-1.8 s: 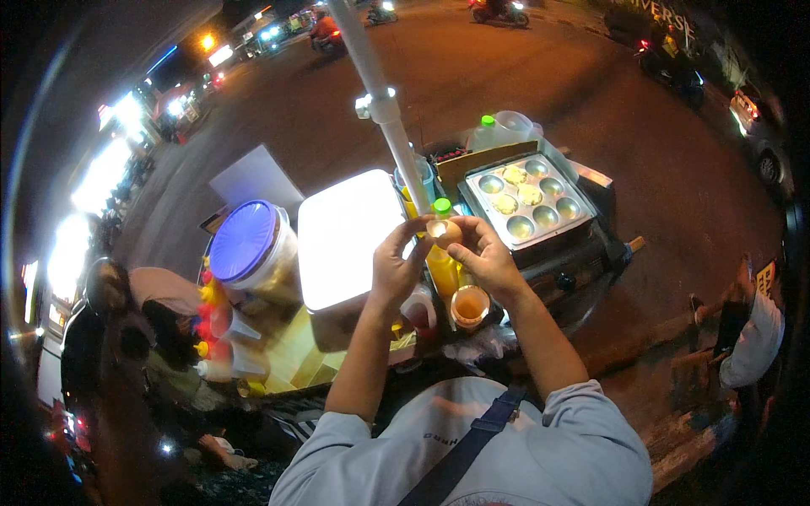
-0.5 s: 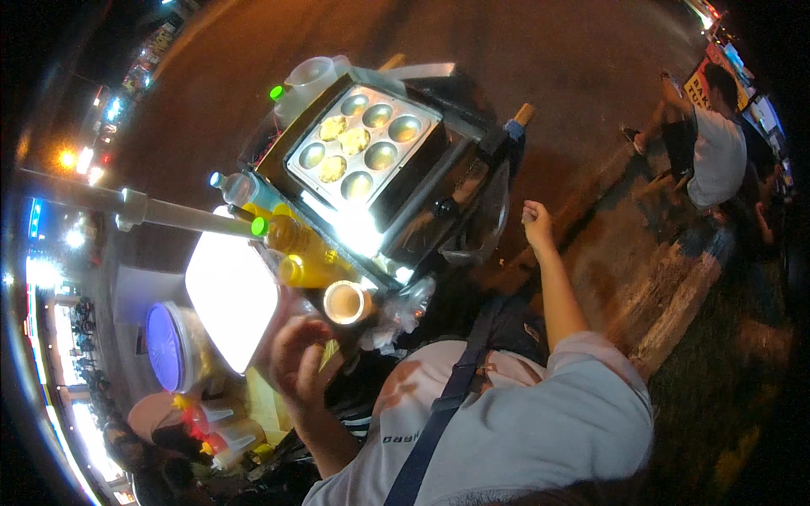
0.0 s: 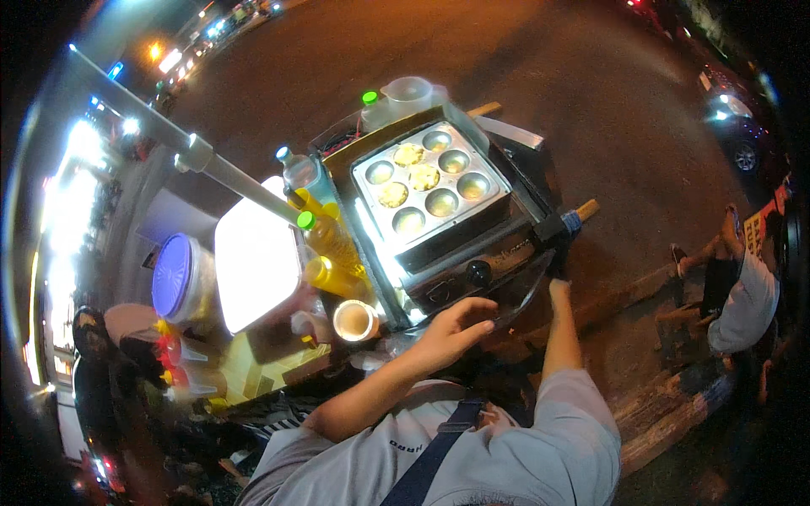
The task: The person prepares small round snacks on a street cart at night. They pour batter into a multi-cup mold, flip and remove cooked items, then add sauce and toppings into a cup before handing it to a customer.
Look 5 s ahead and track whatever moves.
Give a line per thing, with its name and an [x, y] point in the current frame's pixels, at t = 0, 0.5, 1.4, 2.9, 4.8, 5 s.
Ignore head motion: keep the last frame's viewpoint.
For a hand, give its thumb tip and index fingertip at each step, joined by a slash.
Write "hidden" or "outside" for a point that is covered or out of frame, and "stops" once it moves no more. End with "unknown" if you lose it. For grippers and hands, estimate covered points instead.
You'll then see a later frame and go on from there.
yellow nozzle cap: [308, 339] [308, 339] [308, 339] [263, 329] hidden hidden
blue hanging cloth: [561, 250] [562, 274] [563, 262] hidden hidden hidden
left hand: [491, 326]/[495, 307] [558, 291]/[552, 288] [559, 324]/[572, 283] [268, 341]/[269, 333] [344, 287]/[330, 259] [345, 283]/[329, 255]
right hand: [552, 271]/[559, 268] [566, 298]/[559, 288] [578, 275]/[578, 264] [377, 286]/[372, 276] [340, 275]/[345, 253] [335, 275]/[339, 256]

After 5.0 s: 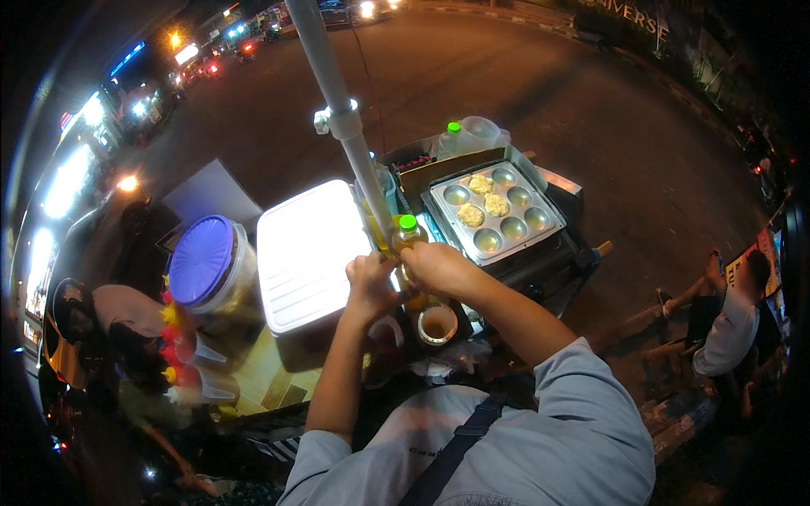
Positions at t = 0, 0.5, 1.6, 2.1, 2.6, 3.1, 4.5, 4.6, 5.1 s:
clear plastic measuring jug: [480, 134] [480, 134] [480, 134] [480, 134] [480, 134] [480, 134] [488, 139] [431, 213] [305, 330]
left hand: [411, 292]/[399, 264] [405, 289]/[396, 265] [353, 370]/[364, 381] [246, 396]/[247, 398] [223, 385]/[222, 380] [216, 381]/[215, 395] [368, 373]/[382, 360] [420, 371]/[425, 334] [343, 343]/[364, 326]
right hand: [410, 282]/[413, 265] [396, 282]/[412, 271] [548, 290]/[542, 301] [543, 290]/[551, 286] [556, 282]/[562, 279] [524, 151]/[524, 135] [548, 179]/[559, 151] [492, 250]/[508, 212] [394, 344]/[383, 328]

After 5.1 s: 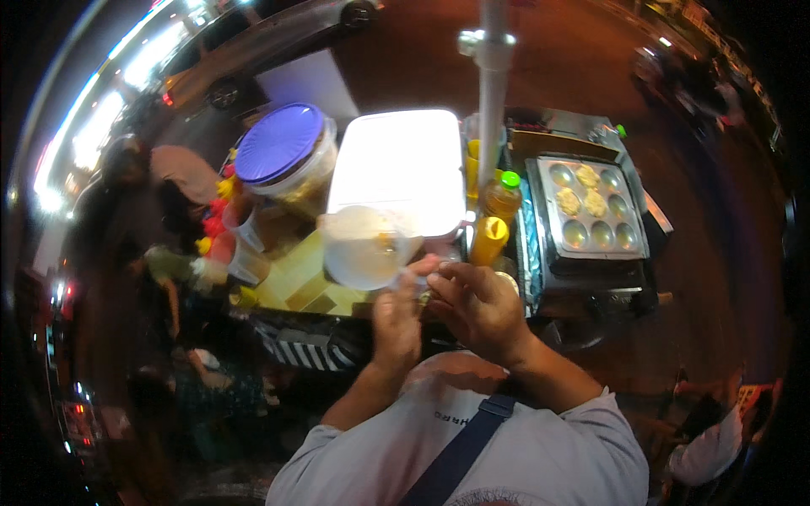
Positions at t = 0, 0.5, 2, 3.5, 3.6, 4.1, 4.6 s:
clear plastic measuring jug: [367, 247] [316, 283] [346, 256] [451, 261] [453, 263] [468, 262] [466, 262]
metal spoon: hidden hidden [626, 219] [598, 224] [599, 225] [600, 225] [608, 222]
left hand: [402, 275]/[428, 265] [331, 325]/[348, 326] [340, 337]/[346, 314] [437, 347]/[429, 281] [439, 348]/[434, 282] [451, 345]/[454, 284] [445, 346]/[445, 286]
right hand: [453, 297]/[452, 276] [503, 173]/[503, 167] [639, 228]/[637, 218] [607, 246]/[609, 246] [610, 244]/[611, 243] [610, 248]/[610, 248] [620, 242]/[619, 241]

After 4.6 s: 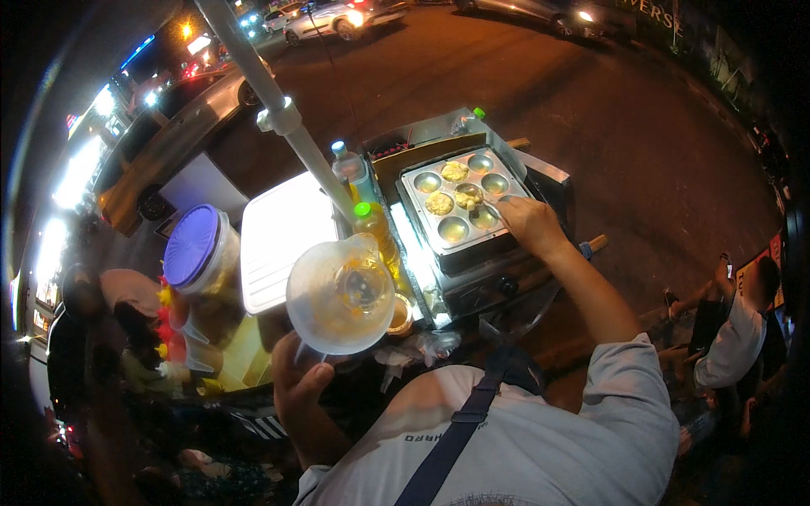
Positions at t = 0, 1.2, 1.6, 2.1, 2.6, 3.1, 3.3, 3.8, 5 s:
clear plastic measuring jug: [340, 296] [343, 294] [357, 287] [373, 277] [374, 277] [366, 255] [373, 243] [393, 222] [424, 226]
small round egg snack: [467, 199] [461, 201] [464, 197] [465, 198] [466, 197] [462, 200] [463, 200] [461, 201] [436, 205]
left hand: [321, 370]/[317, 322] [326, 364]/[329, 325] [340, 355]/[331, 318] [365, 347]/[358, 310] [363, 348]/[354, 314] [341, 299]/[338, 295] [349, 276]/[344, 286] [384, 205]/[365, 229] [445, 162]/[421, 177]
right hand: [507, 214]/[506, 214] [494, 230]/[495, 231] [495, 227]/[494, 225] [498, 223]/[504, 223] [497, 225]/[497, 223] [493, 229]/[497, 231] [493, 228]/[497, 231] [493, 223]/[497, 226] [515, 193]/[509, 195]

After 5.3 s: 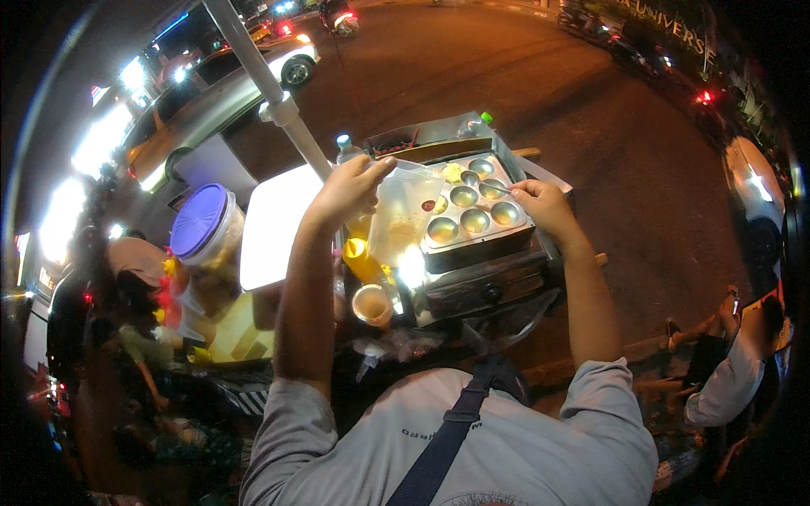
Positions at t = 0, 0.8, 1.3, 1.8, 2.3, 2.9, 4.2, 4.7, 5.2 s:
clear plastic measuring jug: [408, 215] [377, 221] [380, 232] [381, 233] [381, 236] [383, 237] stops
metal spoon: [487, 185] [446, 211] [448, 218] stops
small round egg snack: [405, 237] [385, 259] [388, 267] stops
left hand: [390, 160]/[381, 179] [328, 197]/[335, 209] [333, 210]/[342, 224] [334, 213]/[345, 227] [336, 216]/[345, 232] [340, 218]/[348, 230] [344, 215]/[352, 226] stops
right hand: [515, 192]/[509, 192] [469, 228]/[471, 225] [468, 232]/[471, 232] [465, 240]/[467, 241] [465, 236]/[467, 236] [462, 239]/[465, 240] [467, 236]/[471, 236] stops

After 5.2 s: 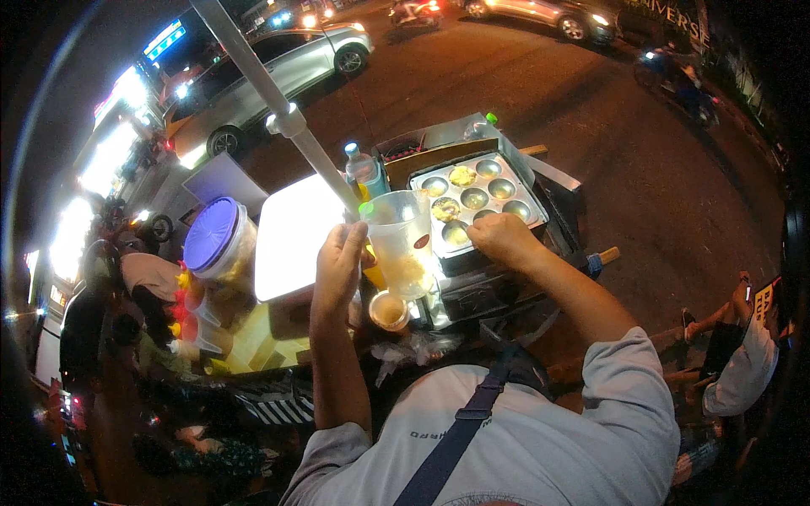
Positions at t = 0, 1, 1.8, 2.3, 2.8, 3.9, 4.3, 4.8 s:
clear plastic measuring jug: [401, 243] [403, 246] [412, 252] [414, 251] [400, 241] [403, 259] stops
metal spoon: [458, 223] [457, 225] [464, 209] [469, 212] [478, 176] [474, 189] stops
small round egg snack: [408, 273] [408, 276] [407, 284] [405, 276] [402, 278] [403, 298] stops
small round egg snack: [445, 210] [445, 213] [445, 211] [424, 247] [402, 244] [403, 263] stops
left hand: [359, 223]/[366, 232] [360, 226]/[367, 235] [397, 192]/[385, 216] [419, 181]/[402, 202] [359, 202]/[364, 220] [367, 222]/[369, 240] [366, 222]/[368, 240] [367, 219]/[370, 233]
right hand: [480, 237]/[483, 237] [480, 241]/[483, 242] [484, 216]/[481, 211] [494, 207]/[488, 206] [502, 184]/[499, 180] [492, 203]/[494, 204] [492, 203]/[494, 204] [491, 196]/[495, 196]

